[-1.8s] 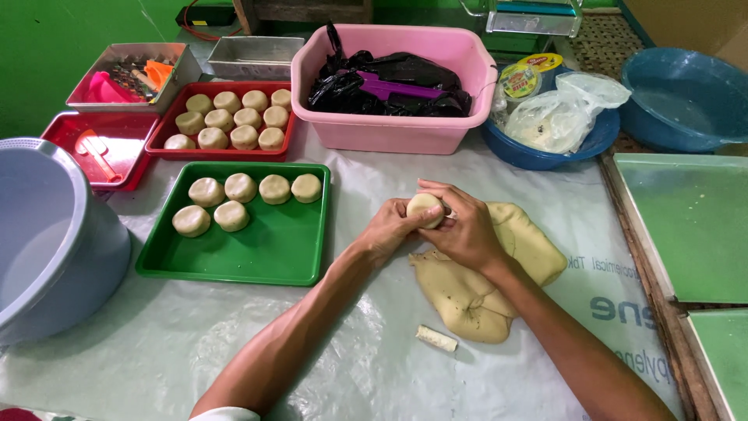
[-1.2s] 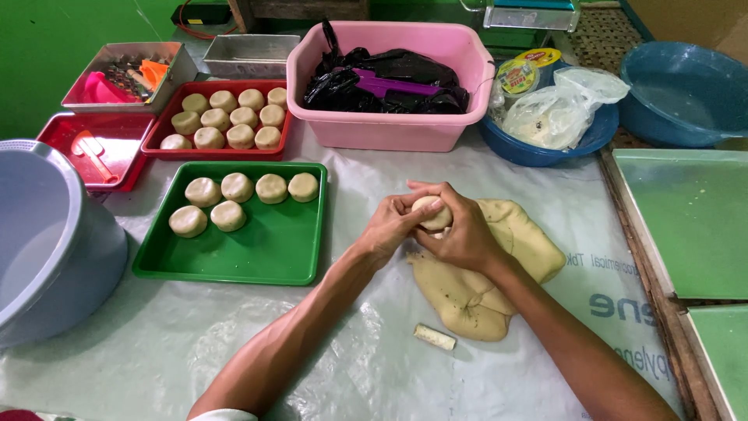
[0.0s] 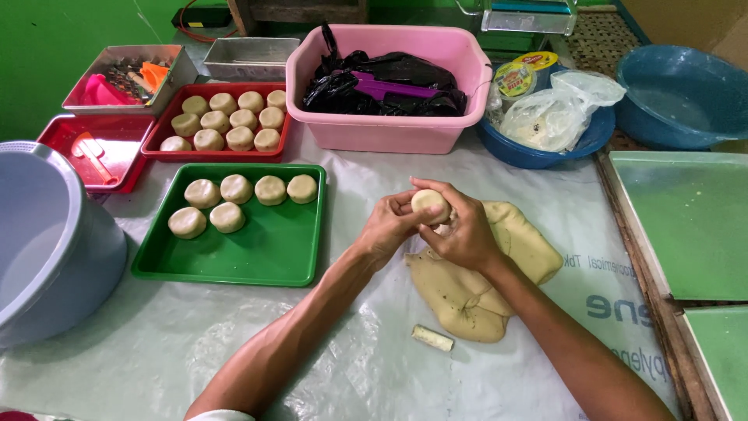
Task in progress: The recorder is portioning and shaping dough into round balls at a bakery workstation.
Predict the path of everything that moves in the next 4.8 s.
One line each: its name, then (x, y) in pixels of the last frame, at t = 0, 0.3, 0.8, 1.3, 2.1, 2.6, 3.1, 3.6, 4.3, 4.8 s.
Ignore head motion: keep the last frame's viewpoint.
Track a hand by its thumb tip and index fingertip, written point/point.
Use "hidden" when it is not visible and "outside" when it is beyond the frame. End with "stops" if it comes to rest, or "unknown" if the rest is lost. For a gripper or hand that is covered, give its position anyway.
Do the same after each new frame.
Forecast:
small round dough ball: (430, 207) (435, 211) (442, 214) (436, 209) (428, 208) (419, 206) (415, 214) stops
left hand: (438, 210)/(437, 198) (443, 216)/(434, 194) (441, 209)/(431, 194) (452, 221)/(432, 184) (431, 195)/(421, 178) (450, 223)/(439, 191) (451, 229)/(439, 223) (450, 224)/(438, 213) (440, 231)/(437, 221) (448, 229)/(436, 217)
right hand: (417, 228)/(413, 189) (422, 215)/(428, 195) (424, 214)/(426, 205) (423, 217)/(426, 191) (410, 228)/(414, 192) (422, 214)/(415, 189) (423, 222)/(402, 206) (417, 220)/(409, 199) (410, 228)/(400, 211) (416, 224)/(401, 208)

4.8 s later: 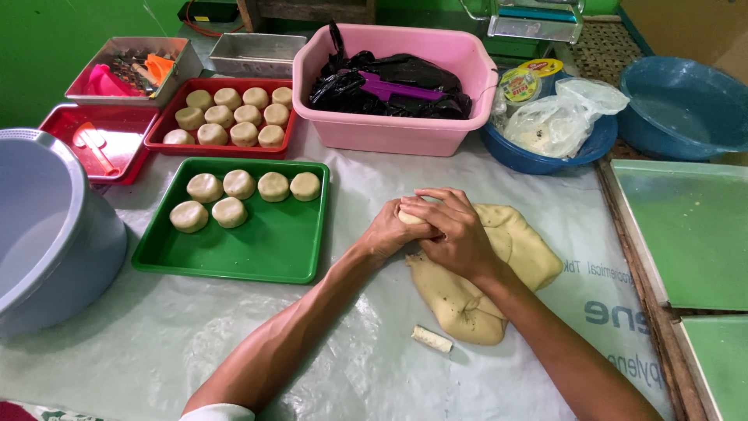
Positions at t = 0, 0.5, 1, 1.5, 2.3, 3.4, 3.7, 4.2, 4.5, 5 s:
small round dough ball: (413, 216) (410, 214) (413, 217) (428, 218) (435, 220) (426, 202) (429, 201) (424, 207) stops
left hand: (446, 231)/(435, 219) (452, 228)/(439, 214) (421, 200)/(427, 196) (436, 207)/(418, 179) (437, 210)/(429, 186) (445, 215)/(424, 186) (426, 195)/(423, 187) (433, 199)/(432, 204) (437, 206)/(433, 208) (431, 190)/(427, 210)
right hand: (415, 225)/(401, 209) (419, 221)/(406, 196) (401, 233)/(409, 184) (414, 224)/(420, 193) (411, 227)/(418, 212) (417, 210)/(420, 189) (416, 212)/(421, 185) (405, 224)/(422, 181) stops

